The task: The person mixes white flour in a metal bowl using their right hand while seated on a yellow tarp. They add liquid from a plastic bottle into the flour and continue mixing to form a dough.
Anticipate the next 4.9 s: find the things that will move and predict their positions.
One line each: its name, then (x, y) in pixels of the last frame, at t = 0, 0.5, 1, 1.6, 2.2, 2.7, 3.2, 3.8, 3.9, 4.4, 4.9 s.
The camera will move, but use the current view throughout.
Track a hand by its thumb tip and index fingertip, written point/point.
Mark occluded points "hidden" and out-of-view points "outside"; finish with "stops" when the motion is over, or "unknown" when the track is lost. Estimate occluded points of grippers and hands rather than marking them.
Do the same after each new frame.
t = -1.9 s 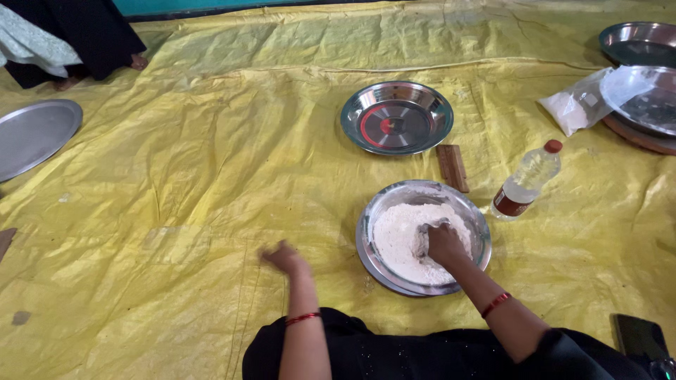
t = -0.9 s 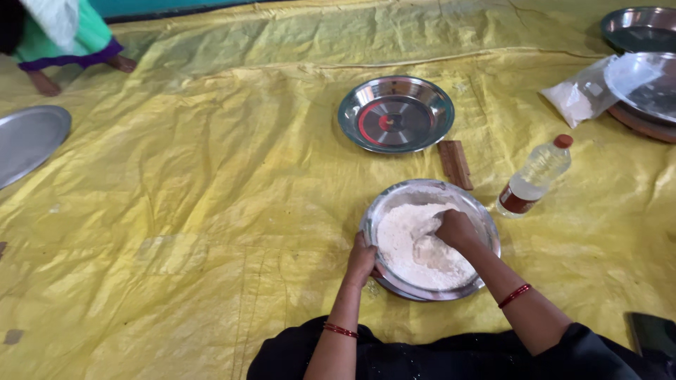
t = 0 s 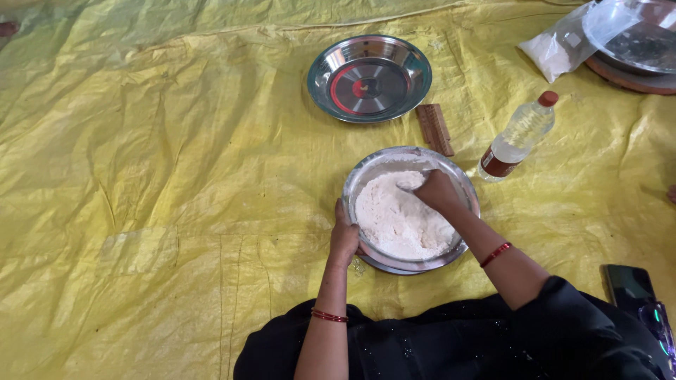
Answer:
right hand: (408, 192)/(426, 181) (406, 208)/(395, 195) (405, 192)/(423, 181) (400, 202)/(402, 196) (391, 194)/(400, 183) (393, 181)/(410, 179) (401, 203)/(401, 187) (375, 233)/(369, 210) (380, 226)/(375, 209) (403, 187)/(414, 188) (407, 239)/(405, 211)

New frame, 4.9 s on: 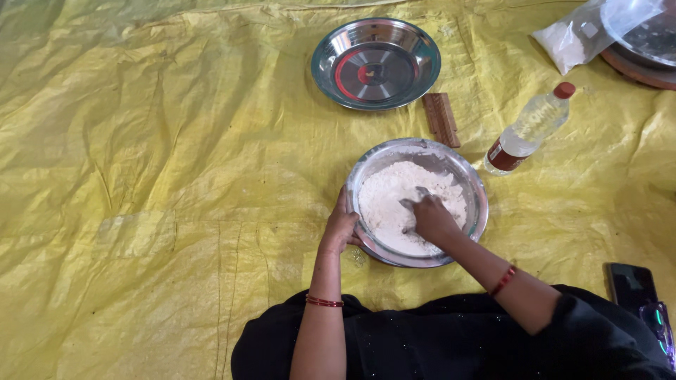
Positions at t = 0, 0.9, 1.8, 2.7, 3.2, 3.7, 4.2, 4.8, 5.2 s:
left hand: (357, 216)/(343, 185) (358, 211)/(348, 201) stops
right hand: (409, 230)/(408, 202) (435, 235)/(439, 206) (410, 192)/(414, 179) (414, 211)/(410, 196) (407, 225)/(414, 193) (399, 225)/(402, 204) (422, 184)/(431, 181) (404, 211)/(397, 196) (393, 192)/(406, 190)

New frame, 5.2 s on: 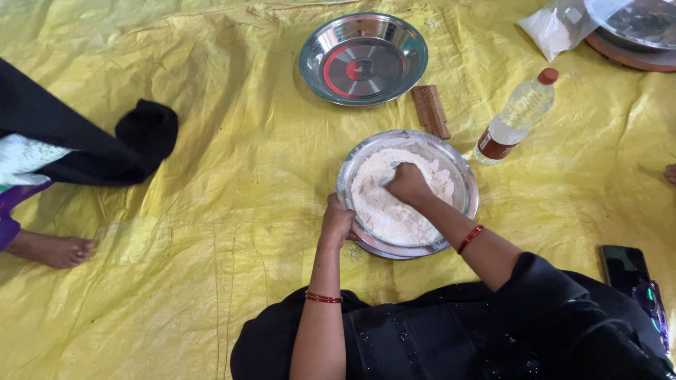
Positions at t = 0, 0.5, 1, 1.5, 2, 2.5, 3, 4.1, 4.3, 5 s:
right hand: (384, 184)/(397, 181) (391, 196)/(390, 185) (389, 196)/(400, 173) (388, 170)/(401, 174) (368, 170)/(381, 151) (391, 190)/(382, 176) (399, 167)/(418, 163) (379, 209)/(392, 202) (385, 209)/(384, 204) (408, 192)/(423, 186)

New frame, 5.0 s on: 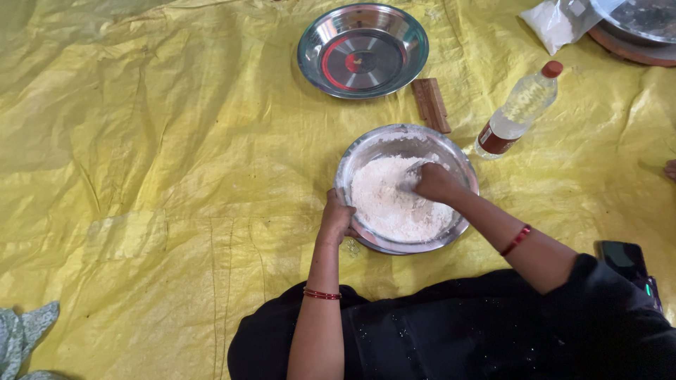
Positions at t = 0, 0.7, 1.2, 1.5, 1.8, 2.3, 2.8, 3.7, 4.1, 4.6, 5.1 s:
right hand: (409, 188)/(424, 183) (404, 175)/(409, 175) (425, 220)/(433, 179) (408, 200)/(417, 174) (413, 172)/(422, 166) (397, 191)/(393, 175) (390, 194)/(396, 169) (422, 198)/(416, 178) (409, 209)/(417, 181) (392, 175)/(407, 168) (419, 181)/(419, 175)

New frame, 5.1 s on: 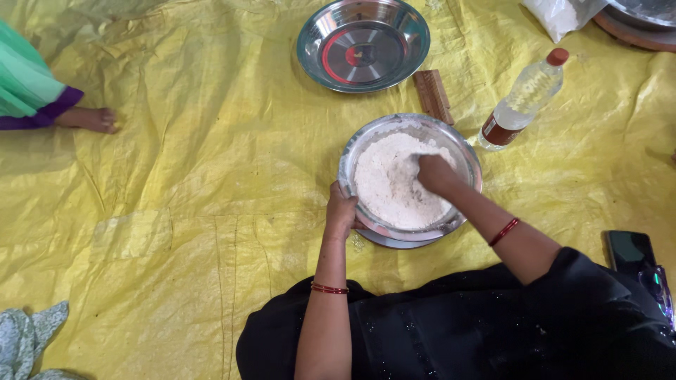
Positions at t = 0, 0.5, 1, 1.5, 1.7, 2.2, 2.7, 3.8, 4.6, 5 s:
right hand: (424, 172)/(423, 166) (424, 183)/(437, 154) (417, 156)/(428, 146) (389, 194)/(380, 175) (417, 177)/(415, 166) (386, 151)/(398, 132) (398, 190)/(386, 173) (395, 164)/(398, 157) (415, 161)/(415, 155) (398, 160)/(416, 156)

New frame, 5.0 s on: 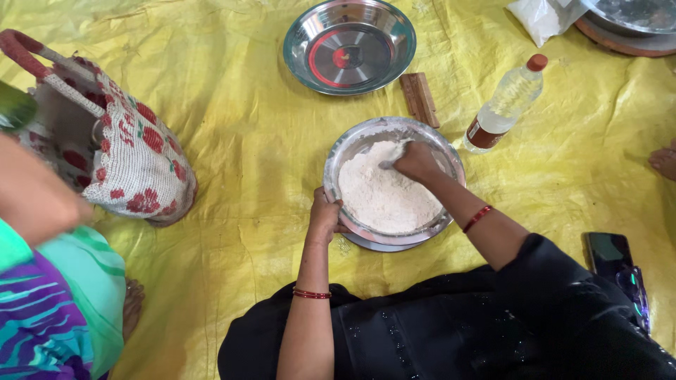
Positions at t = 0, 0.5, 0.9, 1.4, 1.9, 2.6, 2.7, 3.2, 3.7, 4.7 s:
left hand: (340, 198)/(331, 186) (339, 199)/(327, 188) (338, 198)/(328, 188) (338, 200)/(323, 171) stops
right hand: (382, 166)/(401, 162) (372, 184)/(366, 166) (385, 157)/(399, 158) (394, 196)/(392, 172) (394, 160)/(404, 148) (387, 194)/(401, 168) (391, 182)/(401, 160) (370, 202)/(367, 178) (393, 169)/(397, 167) (408, 163)/(422, 152)

